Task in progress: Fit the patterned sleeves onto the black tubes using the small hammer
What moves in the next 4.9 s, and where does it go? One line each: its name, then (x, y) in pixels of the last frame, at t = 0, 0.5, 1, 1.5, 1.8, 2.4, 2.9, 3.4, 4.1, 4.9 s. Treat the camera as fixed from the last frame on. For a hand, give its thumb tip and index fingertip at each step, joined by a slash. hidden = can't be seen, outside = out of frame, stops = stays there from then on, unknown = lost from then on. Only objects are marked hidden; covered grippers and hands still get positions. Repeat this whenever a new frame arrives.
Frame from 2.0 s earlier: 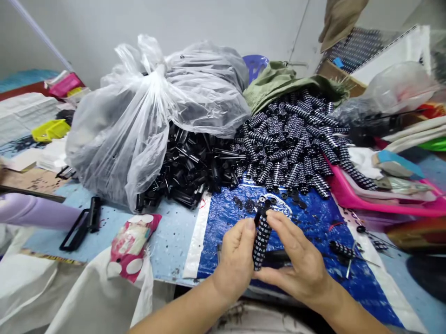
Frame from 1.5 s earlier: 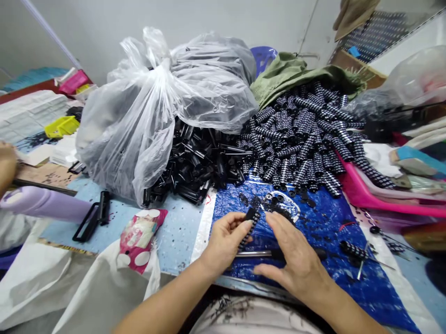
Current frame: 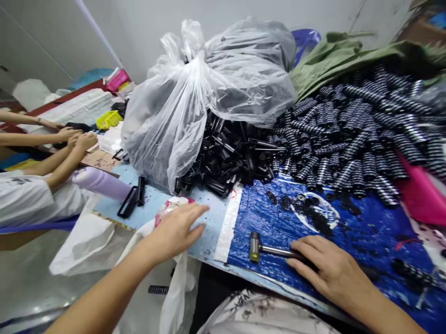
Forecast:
small hammer with yellow face: (296, 255) (313, 244) (313, 244) (313, 244) (313, 244) (313, 244) (313, 244) (313, 244) (288, 233) (294, 254)
patterned sleeve: hidden (442, 170) (415, 187) (348, 228) (334, 220) (302, 238) (296, 236) (285, 232) (241, 224) (153, 290)
black tube: hidden (222, 180) (225, 204) (271, 220) (305, 220) (294, 214) (293, 224) (283, 228) (247, 223) (153, 290)
left hand: (200, 223)/(205, 214) (227, 195)/(225, 190) (239, 195)/(224, 195) (280, 211)/(277, 219) (336, 236)/(319, 229) (293, 211)/(295, 231) (303, 222)/(293, 220) (291, 220)/(288, 221) (254, 234)/(242, 226) (192, 247)/(193, 239)
right hand: (290, 259)/(290, 249) outside (422, 192)/(424, 185) (358, 199)/(327, 200) (347, 205)/(317, 204) (292, 258)/(322, 215) (288, 257)/(314, 217) (282, 259)/(305, 217) (293, 245)/(286, 232) (294, 257)/(293, 249)

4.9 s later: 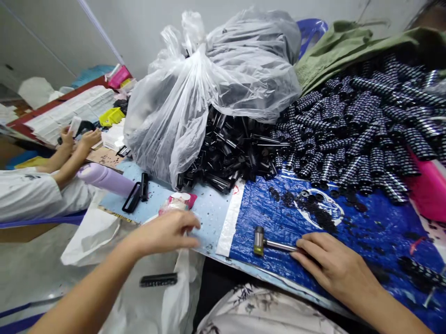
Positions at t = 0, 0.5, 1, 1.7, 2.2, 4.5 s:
small hammer with yellow face: (300, 250) (307, 241) stops
patterned sleeve: hidden hidden (442, 134) outside outside (297, 229)
black tube: hidden hidden (235, 193) (248, 209) (266, 220) (282, 227)
white tissue: outside outside outside (415, 178) outside outside
left hand: (197, 241)/(198, 233) (227, 183)/(223, 186) (247, 185)/(236, 188) (259, 200)/(251, 204) (277, 210)/(268, 214) (313, 236)/(297, 238)
right hand: (300, 253)/(298, 245) outside (433, 140)/(443, 142) outside outside outside

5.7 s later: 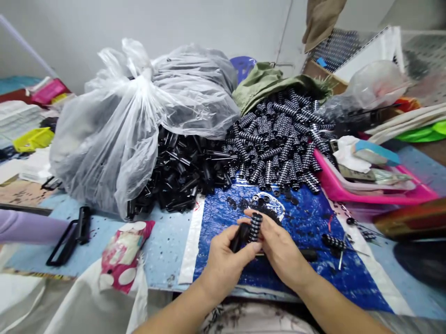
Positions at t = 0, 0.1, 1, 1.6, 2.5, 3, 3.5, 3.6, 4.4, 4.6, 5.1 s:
small hammer with yellow face: (307, 254) (307, 254) (307, 254) (307, 254) (263, 240) (234, 267) (262, 255) (261, 254) (267, 246) stops
patterned sleeve: (255, 229) (259, 231) (258, 239) (248, 254) (206, 241) (207, 238) outside outside hidden hidden hidden
black tube: (240, 238) (245, 242) (243, 235) (243, 248) (215, 237) (214, 235) outside hidden hidden hidden hidden
patterned sleeve: hidden hidden hidden hidden hidden hidden hidden hidden (272, 172) (272, 172) (272, 203)
black tube: hidden hidden hidden hidden hidden hidden hidden hidden (196, 218) (203, 226) (222, 235)
left hand: (261, 243)/(256, 238) (259, 243)/(256, 237) (263, 240)/(257, 243) (248, 230)/(255, 239) (219, 247)/(215, 241) (223, 248)/(212, 238) (148, 295)/(151, 280) (165, 239)/(170, 235) (198, 214)/(197, 215) (207, 217)/(205, 219) (227, 226)/(228, 232)
right hand: (261, 224)/(245, 217) (262, 213)/(248, 217) (252, 286)/(265, 207) (243, 280)/(256, 234) (268, 249)/(260, 241) (242, 272)/(233, 263) (263, 257)/(263, 249) (258, 260)/(259, 249) (266, 182)/(273, 172) (271, 183)/(279, 172) (275, 180)/(262, 191)

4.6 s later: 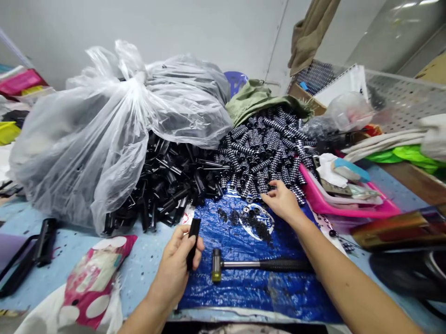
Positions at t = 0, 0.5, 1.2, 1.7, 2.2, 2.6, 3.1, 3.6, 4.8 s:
small hammer with yellow face: (259, 264) (259, 264) (259, 264) (259, 264) (259, 264) (255, 260) (242, 282) (249, 271) (256, 265)
patterned sleeve: (263, 186) (264, 218) (244, 232) (239, 269) (239, 273) (196, 256) (192, 271) outside hidden
black tube: (192, 243) (212, 253) (230, 242) (233, 242) (234, 273) (204, 250) (206, 248) (128, 320) hidden
left hand: (198, 233)/(195, 235) (218, 243)/(218, 249) (252, 247)/(245, 252) (232, 242)/(241, 258) (239, 253)/(242, 259) (209, 256)/(205, 254) (212, 261)/(198, 253) outside/(121, 330) (171, 220)/(160, 212)
right hand: (261, 195)/(269, 185) (267, 195)/(254, 204) (249, 257)/(249, 204) (235, 300)/(248, 255) (238, 318)/(243, 248) (261, 269)/(254, 259) (243, 282)/(230, 273) (251, 279)/(248, 269) (259, 192)/(262, 186)

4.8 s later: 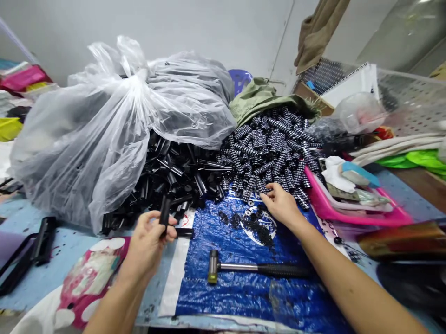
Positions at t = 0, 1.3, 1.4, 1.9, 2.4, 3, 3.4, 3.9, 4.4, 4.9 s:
small hammer with yellow face: (258, 268) (258, 268) (258, 268) (258, 268) (256, 267) (222, 300) (260, 282) (265, 275) stops
patterned sleeve: (265, 188) (244, 249) (246, 262) (239, 268) (195, 263) (198, 259) outside hidden hidden hidden
black tube: (164, 215) (231, 253) (233, 244) (234, 265) (203, 260) (203, 257) outside hidden hidden hidden
patterned sleeve: hidden (256, 193) (256, 193) (256, 193) (256, 193) (256, 193) (256, 193) (256, 193) (252, 194) (277, 226)
black tube: (184, 232) (184, 232) (184, 232) (184, 232) (184, 232) (184, 232) (184, 232) (187, 218) (183, 242) (212, 252)
left hand: (171, 223)/(160, 214) (249, 257)/(242, 265) (233, 242)/(241, 259) (246, 254)/(246, 253) (205, 268)/(202, 264) (211, 271)/(198, 260) outside (184, 227)/(186, 229) (191, 232)/(189, 233) (221, 241)/(223, 248)
right hand: (262, 195)/(266, 188) (244, 290)/(256, 238) (243, 291)/(258, 238) (237, 290)/(249, 246) (263, 278)/(253, 266) (224, 305)/(220, 298) (261, 285)/(258, 277) (263, 229)/(262, 223) (266, 196)/(263, 197) (295, 205)/(275, 213)

